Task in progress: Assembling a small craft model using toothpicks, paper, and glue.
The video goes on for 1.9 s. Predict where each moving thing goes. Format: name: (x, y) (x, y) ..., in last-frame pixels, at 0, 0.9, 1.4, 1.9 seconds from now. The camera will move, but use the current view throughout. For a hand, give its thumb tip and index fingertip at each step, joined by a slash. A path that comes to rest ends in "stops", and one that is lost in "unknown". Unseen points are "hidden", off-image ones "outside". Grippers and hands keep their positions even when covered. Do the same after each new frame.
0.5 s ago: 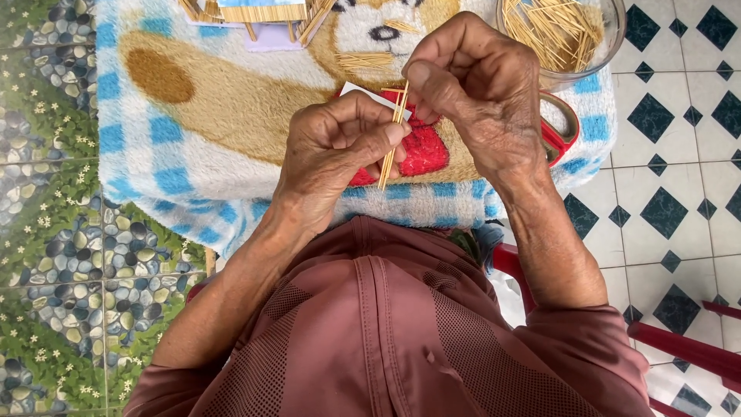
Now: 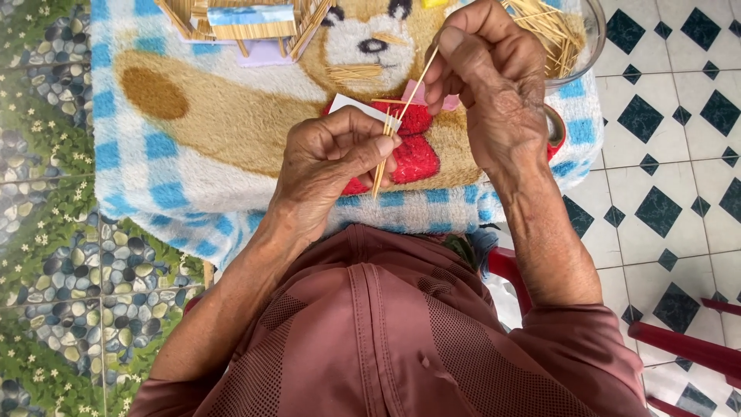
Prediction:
small bunch of toothpicks: (383, 152) (375, 144) (360, 115) (357, 121)
left hand: (394, 144)/(390, 146) (376, 126)/(378, 126) (359, 100)/(358, 99) (357, 105)/(361, 102)
right hand: (445, 37)/(441, 48) outside (413, 147)/(377, 12) (352, 200)/(336, 44)

